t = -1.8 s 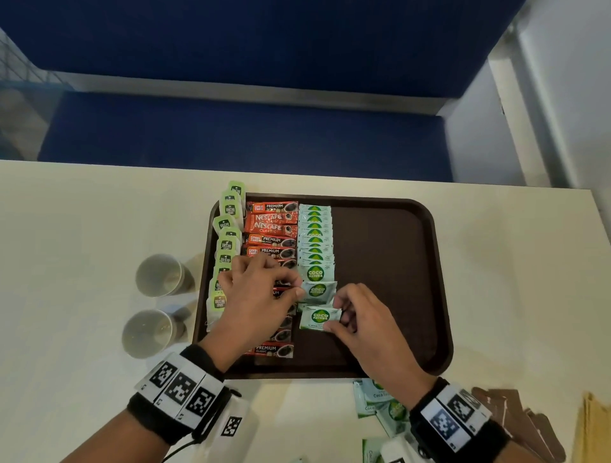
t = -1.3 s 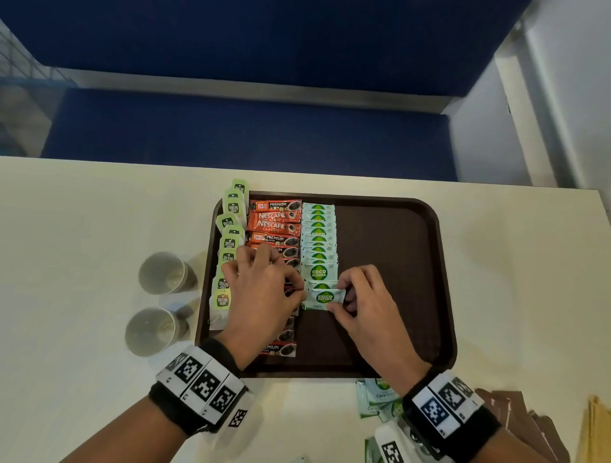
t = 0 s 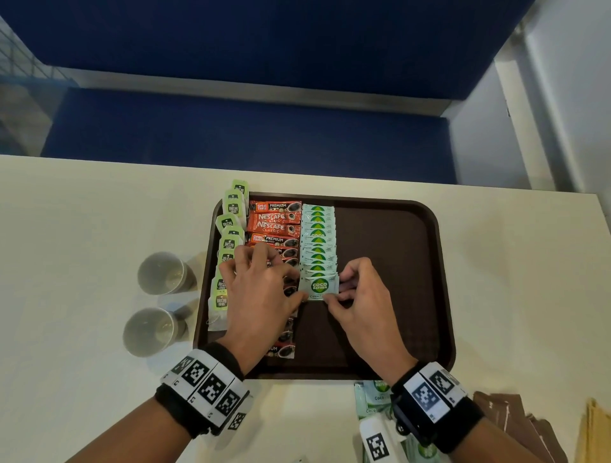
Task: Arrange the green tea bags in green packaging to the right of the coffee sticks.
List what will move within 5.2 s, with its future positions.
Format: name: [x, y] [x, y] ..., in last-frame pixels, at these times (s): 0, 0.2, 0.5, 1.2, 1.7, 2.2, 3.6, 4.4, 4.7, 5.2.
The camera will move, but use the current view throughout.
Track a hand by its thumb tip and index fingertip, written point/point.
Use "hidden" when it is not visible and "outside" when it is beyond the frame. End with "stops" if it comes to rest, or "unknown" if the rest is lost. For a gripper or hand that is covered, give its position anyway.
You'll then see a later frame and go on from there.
bunch of green tea sachets: [374, 398] [374, 398] [374, 398] [374, 398] [374, 398] [374, 398] [373, 396] [368, 401] [367, 399] [385, 382]
left hand: [306, 299]/[291, 279] [306, 298]/[291, 275] [308, 303]/[291, 276] [315, 291]/[301, 264] [378, 410]/[387, 397] outside/[385, 398] outside outside/[359, 386] [371, 449]/[352, 400] [391, 427]/[360, 410]
right hand: [327, 297]/[343, 282] [329, 301]/[345, 284] [331, 304]/[346, 286] [355, 299]/[369, 289] [452, 414]/[456, 390] [400, 438]/[433, 381] [376, 446]/[409, 402] [374, 438]/[405, 419] [374, 430]/[393, 402] [407, 418]/[420, 403]

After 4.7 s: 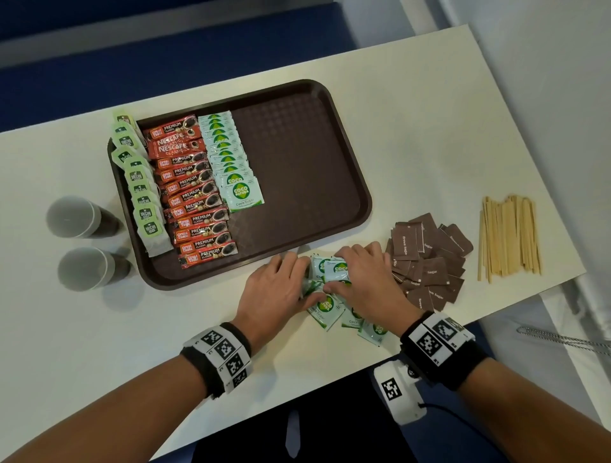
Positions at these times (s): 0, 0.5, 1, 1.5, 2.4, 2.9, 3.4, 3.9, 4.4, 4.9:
bunch of green tea sachets: [327, 274] [328, 248] [307, 225] [251, 215] [218, 216] [220, 214] [167, 213] [158, 218] [172, 219] [197, 211]
green tea sachet: hidden hidden hidden hidden [244, 206] [248, 200] [256, 193] [239, 198] stops
left hand: [324, 294]/[301, 268] [314, 255]/[294, 259] [310, 193]/[309, 204] [242, 198]/[241, 184] [228, 204]/[205, 184] [230, 203]/[207, 181] [173, 200]/[151, 185] [160, 208]/[137, 191] [175, 207]/[152, 191] [202, 198]/[180, 183]
right hand: [322, 280]/[334, 257] [335, 253]/[344, 239] [293, 237]/[302, 219] [238, 226]/[270, 185] [261, 201]/[260, 199] [274, 196]/[271, 198] [278, 183]/[275, 189] [252, 186]/[256, 188] [256, 185]/[260, 187] [257, 185]/[264, 186]

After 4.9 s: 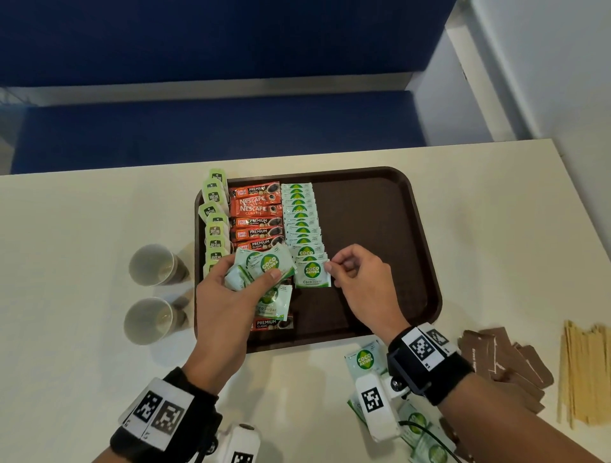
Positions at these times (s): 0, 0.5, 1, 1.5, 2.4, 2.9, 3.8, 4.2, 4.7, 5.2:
bunch of green tea sachets: [264, 278] [267, 280] [277, 279] [254, 278] [255, 284] [258, 284] [263, 273] [258, 273] [260, 274] [269, 284]
green tea sachet: hidden hidden [308, 264] [323, 283] [311, 275] [311, 282] [311, 278] hidden hidden hidden
green tea sachet: hidden hidden hidden hidden [263, 268] [265, 268] [315, 297] [311, 289] stops
green tea sachet: hidden hidden hidden hidden hidden hidden [262, 254] [257, 257] [260, 257] [306, 257]
left hand: [279, 273]/[260, 253] [284, 278]/[266, 254] [296, 275]/[283, 248] [266, 273]/[250, 253] [267, 277]/[245, 256] [269, 278]/[249, 257] [277, 262]/[264, 247] [271, 263]/[257, 248] [273, 262]/[259, 249] [286, 269]/[271, 252]
right hand: [327, 262]/[334, 265] [330, 253]/[337, 254] [320, 256]/[322, 254] [342, 276]/[337, 272] [327, 267]/[331, 267] [331, 268]/[339, 267] [323, 292]/[323, 286] [319, 284]/[320, 277] [320, 281]/[326, 268] [320, 254]/[318, 248]

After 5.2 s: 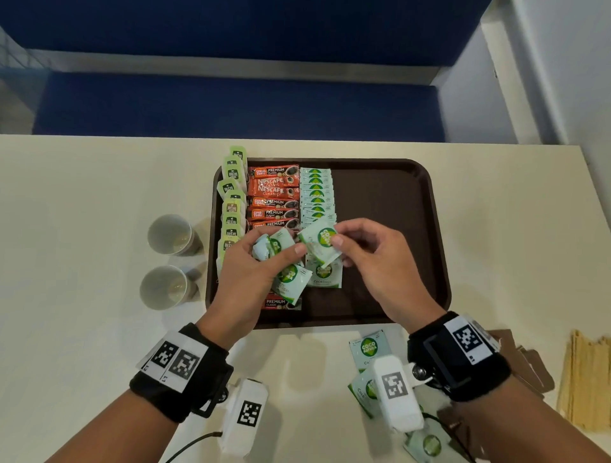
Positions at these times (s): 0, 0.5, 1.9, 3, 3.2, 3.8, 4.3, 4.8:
bunch of green tea sachets: [284, 263] [268, 263] [255, 248] [297, 267] [288, 264] [282, 275] [274, 269] [284, 263]
green tea sachet: [323, 241] [323, 283] [324, 273] hidden hidden hidden hidden hidden
green tea sachet: hidden [277, 279] [325, 287] [323, 290] [323, 290] hidden hidden hidden
green tea sachet: hidden hidden hidden [310, 256] [316, 255] [327, 279] [324, 301] [324, 302]
left hand: [302, 250]/[288, 233] [286, 247]/[269, 229] [276, 237]/[261, 230] [303, 247]/[310, 245] [307, 253]/[305, 246] [309, 267]/[303, 268] [296, 256]/[290, 257] [299, 260]/[306, 252]
right hand: [336, 238]/[335, 233] [330, 274]/[325, 270] [340, 283]/[339, 282] [314, 259]/[320, 246] [328, 250]/[333, 247] [348, 272]/[344, 281] [341, 296]/[342, 303] [332, 267]/[335, 264]

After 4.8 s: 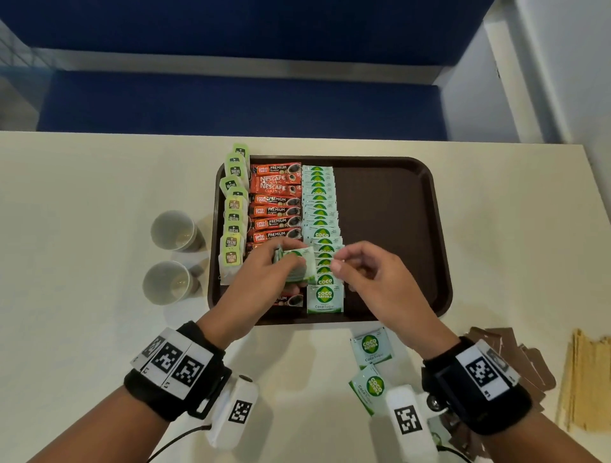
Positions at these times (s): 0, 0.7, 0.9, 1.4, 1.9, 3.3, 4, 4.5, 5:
bunch of green tea sachets: [285, 260] [273, 267] [275, 269] [284, 276] [280, 267] [303, 173] [283, 144] [270, 155] [267, 158]
green tea sachet: [300, 263] [327, 292] [325, 297] [326, 299] [326, 299] [326, 293] stops
green tea sachet: hidden hidden hidden hidden hidden [328, 165] [322, 150] [319, 155] [317, 158]
left hand: [300, 256]/[308, 248] [285, 266]/[299, 265] [285, 270]/[299, 275] [297, 282]/[309, 284] [299, 265]/[302, 271] [326, 155]/[334, 160] [310, 133]/[313, 137] [295, 148]/[297, 148] [293, 150]/[295, 152]
right hand: [333, 263]/[336, 261] [342, 286]/[340, 288] [338, 293]/[341, 292] [339, 295]/[344, 291] [342, 290]/[348, 283] [344, 160]/[335, 152] [343, 141]/[341, 146] [337, 144]/[335, 152] [333, 148]/[336, 148]

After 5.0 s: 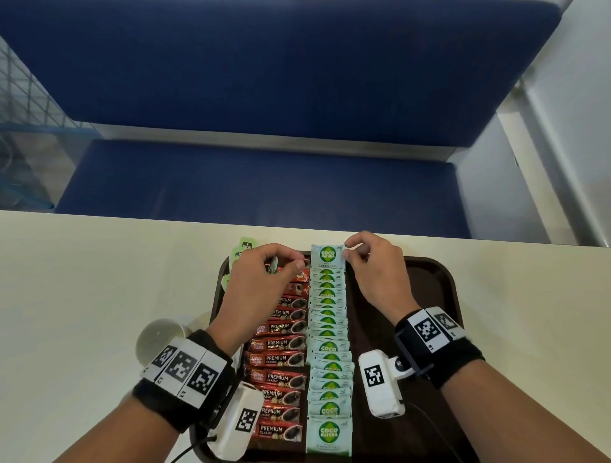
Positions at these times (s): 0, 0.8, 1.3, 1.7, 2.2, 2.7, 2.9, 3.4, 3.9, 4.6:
green tea sachet: hidden [331, 258] [332, 250] [321, 273] [336, 253] [331, 254] [329, 259] stops
left hand: [302, 256]/[303, 258] [327, 247]/[333, 262] [315, 267]/[329, 237] [323, 261]/[311, 242] [319, 249]/[315, 246] [319, 251]/[316, 256] [314, 247]/[308, 256] [308, 249]/[305, 257] outside outside
right hand: [344, 246]/[348, 247] [347, 254]/[349, 255] [350, 257]/[337, 256] [348, 253]/[338, 254] [350, 244]/[344, 236] [346, 252]/[349, 246] [344, 258]/[348, 254] [353, 261]/[357, 254] [435, 448]/[438, 423] outside

